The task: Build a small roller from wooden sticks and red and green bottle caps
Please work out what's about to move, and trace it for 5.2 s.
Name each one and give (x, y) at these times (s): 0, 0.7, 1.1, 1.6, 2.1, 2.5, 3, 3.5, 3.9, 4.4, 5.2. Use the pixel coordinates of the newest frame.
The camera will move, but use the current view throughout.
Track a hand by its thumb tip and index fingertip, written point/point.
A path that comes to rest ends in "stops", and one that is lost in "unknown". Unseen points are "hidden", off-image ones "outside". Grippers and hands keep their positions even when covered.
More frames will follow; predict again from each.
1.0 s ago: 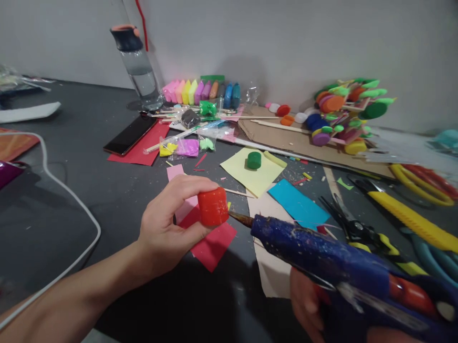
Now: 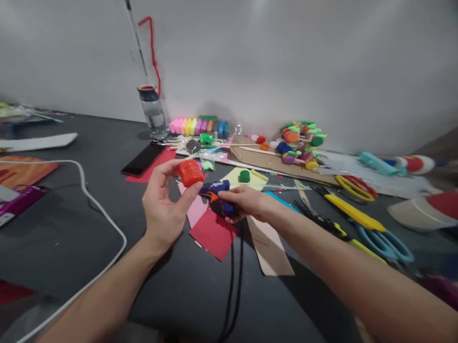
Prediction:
red bottle cap cylinder: (191, 172) (241, 228) (244, 233) (248, 244) (250, 250) (250, 251) (249, 251) (247, 250) (246, 248) (244, 243) (246, 243)
bundle of short wooden sticks: (266, 262) (268, 237) (276, 230) (275, 248) (273, 249) (272, 250) (270, 249) (269, 248) (268, 244) stops
left hand: (199, 183)/(183, 163) (239, 233)/(244, 217) (241, 241)/(248, 221) (243, 245)/(253, 234) (244, 250)/(254, 239) (246, 249)/(253, 239) (246, 248)/(252, 239) (245, 248)/(251, 240) (244, 247)/(251, 237) (245, 245)/(249, 233) (247, 245)/(250, 233)
right hand: (214, 195)/(215, 203) (265, 239)/(266, 245) (269, 237)/(270, 247) (270, 248)/(279, 266) (267, 247)/(277, 263) (264, 249)/(275, 263) (263, 250)/(272, 263) (262, 250)/(271, 262) (261, 243)/(268, 259) (263, 243)/(275, 266) (263, 246)/(278, 267)

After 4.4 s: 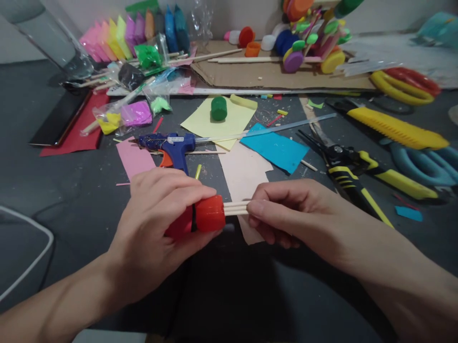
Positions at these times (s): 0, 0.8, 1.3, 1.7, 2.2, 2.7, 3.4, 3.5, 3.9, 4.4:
red bottle cap cylinder: (210, 213) (210, 214) (209, 213) (208, 212) (208, 211) (208, 210) (205, 207) (204, 206) (209, 210) (210, 213)
bundle of short wooden sticks: (243, 208) (243, 211) (242, 210) (241, 209) (241, 208) (242, 207) (239, 199) (237, 198) (242, 207) (242, 208)
left hand: (212, 215)/(216, 197) (213, 215)/(216, 198) (213, 212)/(216, 196) (212, 213)/(214, 195) (212, 211)/(212, 192) (209, 212)/(214, 194) (206, 208)/(207, 189) (205, 208)/(207, 189) (210, 207)/(213, 194) (213, 210)/(215, 197)
right hand: (239, 209)/(260, 241) (237, 215)/(264, 244) (239, 206)/(262, 241) (240, 205)/(259, 240) (240, 205)/(258, 238) (240, 206)/(258, 239) (242, 196)/(251, 212) (243, 195)/(249, 207) (241, 204)/(260, 223) (239, 203)/(259, 223)

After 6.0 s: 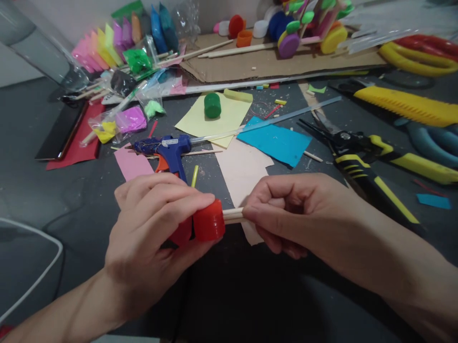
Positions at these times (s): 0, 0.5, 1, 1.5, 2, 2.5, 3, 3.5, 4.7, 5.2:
right hand: (237, 206)/(263, 233) (240, 208)/(262, 231) (239, 210)/(266, 234) (238, 211)/(263, 234) (238, 213)/(262, 233) (238, 215)/(265, 231) (237, 216)/(264, 230) (238, 217)/(264, 230) (233, 205)/(259, 235) (235, 214)/(254, 235)

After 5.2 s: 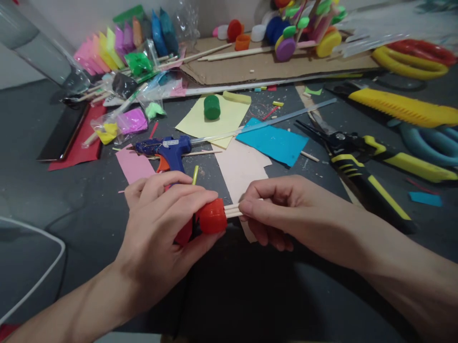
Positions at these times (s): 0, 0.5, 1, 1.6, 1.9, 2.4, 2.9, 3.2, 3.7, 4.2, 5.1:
red bottle cap cylinder: (213, 216) (213, 217) (212, 217) (205, 212) (209, 213) (227, 215) (227, 223) (224, 238) (225, 232) (229, 240) (230, 241)
bundle of short wooden sticks: (240, 210) (240, 209) (240, 208) (244, 201) (228, 200) (214, 205) (209, 199) (208, 200) (231, 199) (261, 213) (262, 211)
left hand: (216, 218)/(217, 200) (219, 217)/(219, 204) (216, 216)/(217, 204) (209, 217)/(206, 193) (219, 232)/(206, 189) (231, 248)/(223, 189) (247, 260)/(242, 190) (230, 273)/(236, 197) (234, 253)/(221, 212) (236, 258)/(234, 212) (236, 257)/(236, 213)
right hand: (235, 212)/(253, 232) (234, 212)/(251, 230) (231, 202)/(257, 230) (253, 183)/(253, 191) (241, 219)/(235, 206) (238, 232)/(231, 202) (227, 231)/(235, 205) (224, 259)/(218, 204) (220, 262)/(228, 213) (241, 218)/(243, 236) (243, 217)/(251, 237)

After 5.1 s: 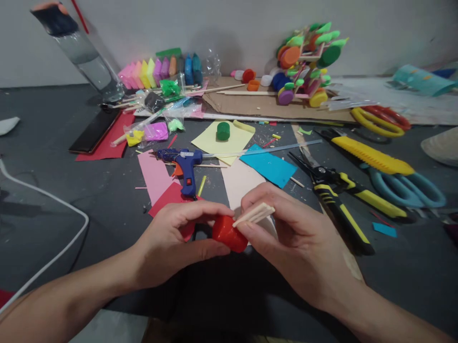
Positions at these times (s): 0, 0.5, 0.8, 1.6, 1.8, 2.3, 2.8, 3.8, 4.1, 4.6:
red bottle cap cylinder: (229, 233) (223, 217) (225, 217) (227, 217) (231, 216) (225, 211) (223, 210) (222, 219) (222, 219) (219, 221)
bundle of short wooden sticks: (254, 214) (238, 212) (235, 226) (235, 248) (247, 216) (225, 202) (230, 193) (227, 223) stops
left hand: (231, 247)/(235, 216) (224, 234)/(224, 200) (220, 231)/(228, 198) (218, 234)/(230, 197) (219, 230)/(227, 196) (215, 213)/(216, 195) (215, 210)/(217, 200) (218, 216)/(220, 216) (220, 218)/(220, 217) (219, 218)/(217, 218)
right hand: (241, 216)/(245, 230) (227, 235)/(232, 205) (231, 224)/(231, 203) (237, 223)/(231, 206) (237, 222)/(231, 204) (233, 215)/(227, 205) (230, 215)/(228, 208) (226, 219)/(224, 216) (226, 220)/(225, 216) (223, 221)/(223, 224)

